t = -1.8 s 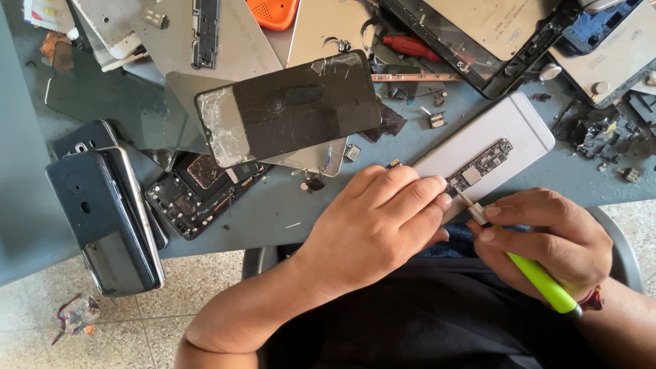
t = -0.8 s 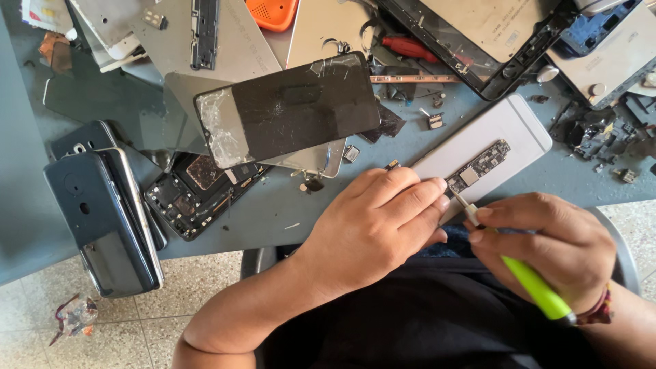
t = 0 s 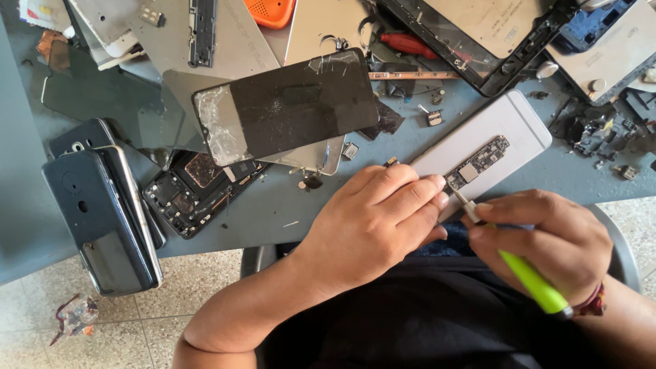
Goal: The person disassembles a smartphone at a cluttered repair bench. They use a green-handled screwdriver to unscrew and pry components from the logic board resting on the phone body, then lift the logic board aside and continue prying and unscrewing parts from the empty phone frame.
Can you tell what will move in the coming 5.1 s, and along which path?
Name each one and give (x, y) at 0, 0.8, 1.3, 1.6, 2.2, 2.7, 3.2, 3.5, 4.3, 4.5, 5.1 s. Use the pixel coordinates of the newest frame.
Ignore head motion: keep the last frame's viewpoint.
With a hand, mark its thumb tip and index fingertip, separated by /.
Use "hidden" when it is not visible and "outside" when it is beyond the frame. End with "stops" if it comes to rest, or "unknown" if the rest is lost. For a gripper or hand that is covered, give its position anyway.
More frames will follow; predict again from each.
green-handled screwdriver: (519, 266) (553, 280) (547, 284) (555, 284) (564, 273) (576, 262) (593, 265) (586, 263) (594, 267) (589, 265) (596, 268)
narrow phone logic board: (467, 171) (489, 195) (488, 200) (496, 207) (502, 208) (518, 202) (509, 178) (507, 178) (529, 164) (524, 166) (522, 168)
left hand: (440, 234)/(440, 200) (460, 254)/(458, 220) (458, 258)/(455, 225) (470, 261)/(470, 232) (480, 259)/(481, 227) (497, 248)/(496, 220) (481, 243)/(479, 203) (475, 242)/(474, 208) (495, 230)/(497, 191) (488, 232)/(488, 195) (488, 235)/(484, 195)
right hand: (466, 230)/(481, 235) (494, 249)/(514, 246) (488, 246)/(505, 248) (498, 252)/(514, 249) (502, 239)/(527, 237) (521, 233)/(545, 236) (506, 225)/(547, 224) (506, 232)/(549, 225) (517, 223)/(547, 228) stops

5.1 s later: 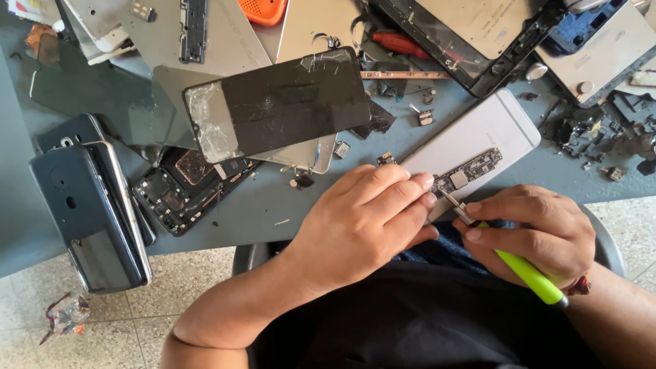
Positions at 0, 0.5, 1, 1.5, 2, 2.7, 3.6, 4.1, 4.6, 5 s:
green-handled screwdriver: (514, 260) (512, 258) (513, 256) (520, 260) (528, 260) (526, 252) (521, 249) (521, 249) (524, 246) (519, 248)
narrow phone logic board: (458, 178) (458, 178) (458, 177) (459, 173) (459, 165) stops
left hand: (432, 232)/(428, 199) (433, 237)/(421, 211) (429, 237)/(424, 206) (431, 234)/(426, 200) (435, 234)/(434, 190) stops
right hand: (457, 226)/(476, 229) (460, 223)/(476, 227) (463, 221)/(479, 224) (471, 215)/(486, 228) (469, 224)/(492, 225) (463, 214)/(490, 213) (462, 214)/(486, 214) (460, 215)/(488, 215) (462, 206)/(489, 207) (460, 206)/(485, 206)

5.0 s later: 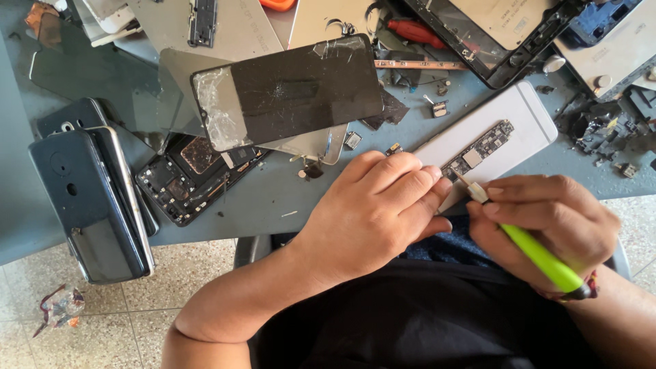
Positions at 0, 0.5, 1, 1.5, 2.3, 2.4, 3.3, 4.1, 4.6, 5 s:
green-handled screwdriver: (529, 244) (544, 235) (529, 242) (536, 241) (531, 242) (527, 242) (545, 236) (537, 235) (530, 244) (531, 245)
right hand: (471, 202)/(496, 202) (479, 195)/(509, 194) (470, 208)/(492, 204) (472, 197)/(498, 196) (472, 208)/(497, 204) (469, 207)/(491, 203) (478, 199)/(505, 192) (482, 193)/(511, 197) (480, 205)/(494, 211) (481, 203)/(494, 211)

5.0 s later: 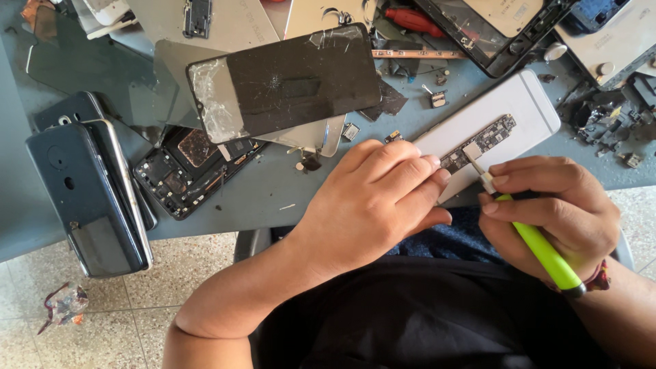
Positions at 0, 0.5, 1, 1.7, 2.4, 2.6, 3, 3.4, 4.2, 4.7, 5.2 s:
green-handled screwdriver: (533, 238) (524, 226) (542, 227) (551, 234) (555, 239) (551, 239) (560, 239) (557, 249) (544, 241) (542, 235) (540, 233)
left hand: (450, 220)/(439, 178) (447, 218)/(432, 189) (448, 220)/(432, 185) (451, 223)/(439, 176) (449, 225)/(442, 176) (446, 225)/(440, 175) (422, 198)/(440, 172) (430, 195)/(428, 171) (449, 214)/(431, 164) (448, 211)/(430, 162) (448, 207)/(432, 161)
right hand: (482, 195)/(495, 203) (470, 189)/(486, 187) (479, 186)/(502, 184) (487, 194)/(513, 193) (484, 197)/(514, 197) (479, 201)/(512, 199) (489, 198)/(523, 198) (481, 210)/(519, 208) (476, 207)/(511, 207) (474, 204)/(512, 198) (477, 203)/(512, 198)

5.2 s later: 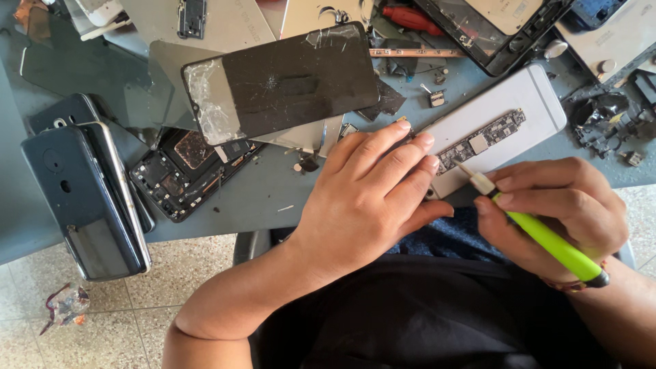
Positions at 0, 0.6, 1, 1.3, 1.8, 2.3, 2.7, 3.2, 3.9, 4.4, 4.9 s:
green-handled screwdriver: (540, 231) (547, 225) (542, 228) (521, 233) (518, 237) (525, 234) (508, 239) (504, 239) (536, 240) (540, 237) (542, 233)
right hand: (477, 201)/(511, 196) (489, 193)/(521, 185) (480, 195)/(516, 193) (469, 197)/(491, 201) (470, 195)/(486, 203) (470, 200)/(490, 204) (467, 207)/(481, 215) (462, 204)/(475, 212) (480, 199)/(507, 204) (483, 201)/(507, 201) (482, 195)/(509, 195)

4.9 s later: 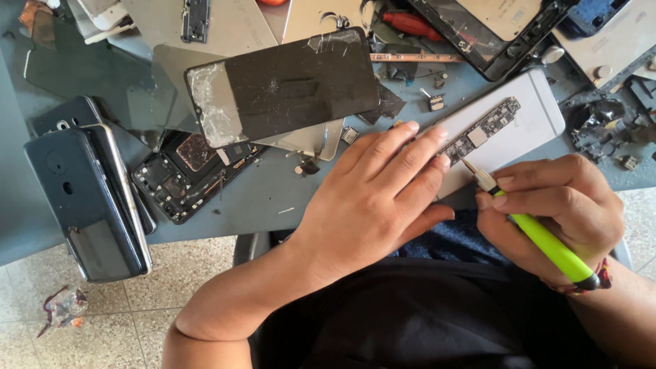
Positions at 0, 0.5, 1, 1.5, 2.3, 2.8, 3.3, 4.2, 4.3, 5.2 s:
green-handled screwdriver: (537, 234) (550, 224) (558, 218) (565, 206) (568, 210) (566, 209) (566, 210) (556, 213) (556, 212) (564, 214)
left hand: (449, 215)/(441, 162) (450, 225)/(450, 158) (444, 220)/(447, 157) (447, 218)/(452, 155) (436, 217)/(467, 159) (437, 217)/(469, 157) stops
right hand: (479, 197)/(506, 197) (495, 195)/(518, 184) (501, 173)/(530, 172) (510, 166)/(536, 167) (507, 169)/(536, 170) (505, 171)/(534, 170) (504, 172)/(531, 169) (502, 175)/(519, 176) stops

